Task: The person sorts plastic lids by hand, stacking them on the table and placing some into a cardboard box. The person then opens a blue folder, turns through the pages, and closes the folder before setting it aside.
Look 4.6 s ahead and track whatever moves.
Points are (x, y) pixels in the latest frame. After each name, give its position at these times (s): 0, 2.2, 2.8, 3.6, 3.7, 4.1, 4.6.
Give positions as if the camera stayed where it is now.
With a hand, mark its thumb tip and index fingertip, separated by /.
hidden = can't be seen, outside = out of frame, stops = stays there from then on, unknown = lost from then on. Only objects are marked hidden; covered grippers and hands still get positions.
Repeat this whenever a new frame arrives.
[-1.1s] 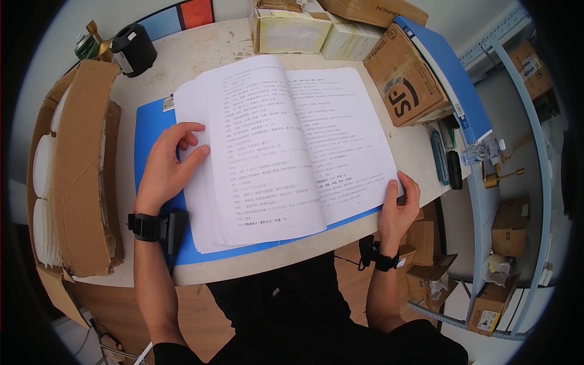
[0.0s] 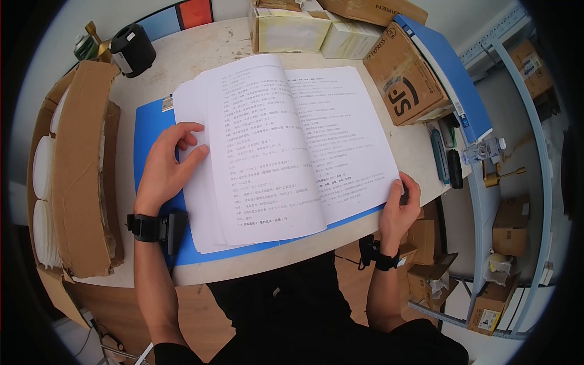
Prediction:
right hand: (398, 182)/(400, 175) (386, 189)/(389, 180) (321, 222)/(316, 210) (300, 220)/(301, 202) (299, 220)/(300, 201) (308, 203)/(309, 173) (322, 197)/(316, 177)

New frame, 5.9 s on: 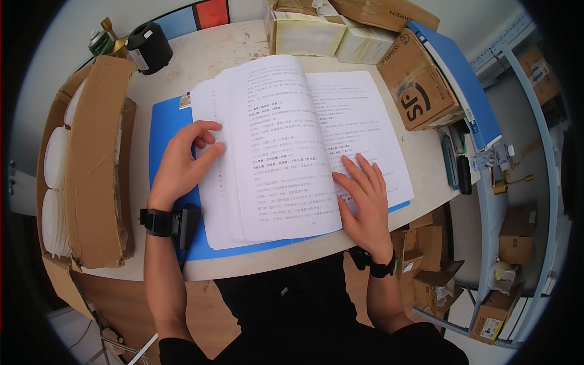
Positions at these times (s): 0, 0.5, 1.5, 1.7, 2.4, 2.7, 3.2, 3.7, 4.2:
stack of printed white pages: (308, 149) (308, 150) (273, 148) (276, 147) (291, 146) stops
left hand: (219, 148)/(219, 131) (218, 148)/(219, 131) (219, 149)/(216, 131) (218, 148)/(216, 131) (210, 138)/(214, 129) (217, 145)/(214, 127) (220, 155)/(216, 126) stops
right hand: (339, 199)/(336, 178) (338, 199)/(335, 177) (316, 225)/(316, 184) (326, 217)/(311, 183) (296, 233)/(296, 189) (292, 236)/(294, 194) (330, 225)/(333, 189) (394, 177)/(409, 164) (395, 178)/(410, 165)

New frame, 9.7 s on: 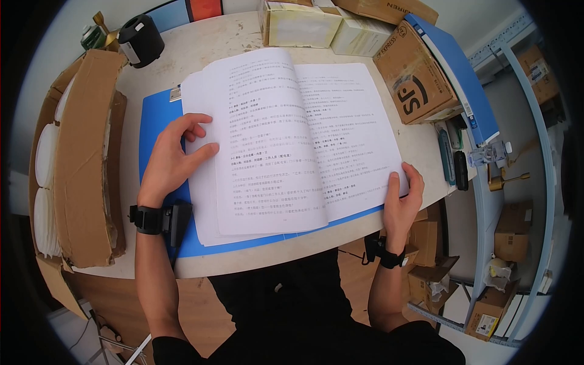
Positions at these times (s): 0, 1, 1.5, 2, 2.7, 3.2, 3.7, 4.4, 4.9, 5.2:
right hand: (395, 175)/(404, 165) (402, 192)/(410, 181) (401, 192)/(410, 181) (400, 192)/(411, 181) (400, 193)/(409, 180) (399, 192)/(409, 181) (398, 191)/(405, 178) (406, 183)/(406, 178) (405, 183)/(410, 176) (405, 183)/(413, 175)

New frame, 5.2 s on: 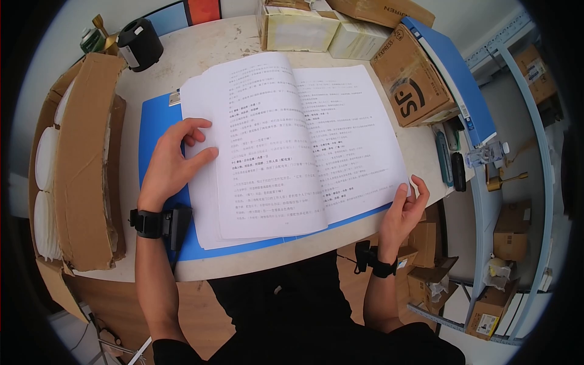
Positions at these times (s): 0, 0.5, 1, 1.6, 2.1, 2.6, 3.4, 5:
right hand: (403, 186)/(410, 177) (402, 186)/(405, 184) (411, 191)/(409, 182) (408, 190)/(415, 181) (401, 188)/(407, 187) (397, 188)/(400, 185) (324, 213)/(338, 192) (313, 229)/(319, 203)

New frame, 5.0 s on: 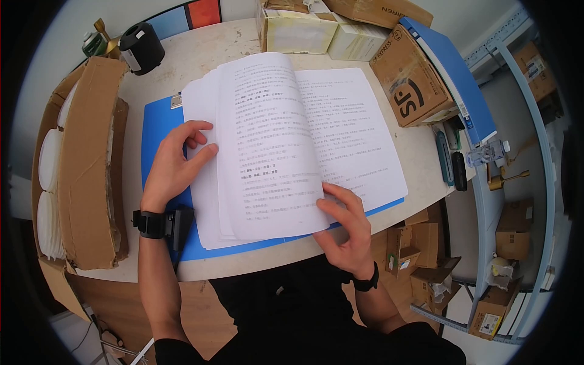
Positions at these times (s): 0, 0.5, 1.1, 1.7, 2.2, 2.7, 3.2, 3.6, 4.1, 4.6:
stack of printed white pages: (300, 147) (300, 147) (299, 148) (299, 147) (299, 147) (280, 147) (271, 155) (348, 128) (340, 144) (339, 144)
right hand: (313, 229)/(319, 203) (307, 234)/(311, 208) (305, 234)/(310, 209) (303, 233)/(307, 209) (302, 234)/(307, 209) (300, 235)/(299, 202) (315, 216)/(324, 181) (361, 200)/(392, 177) (399, 187)/(413, 176) (389, 188)/(396, 180)

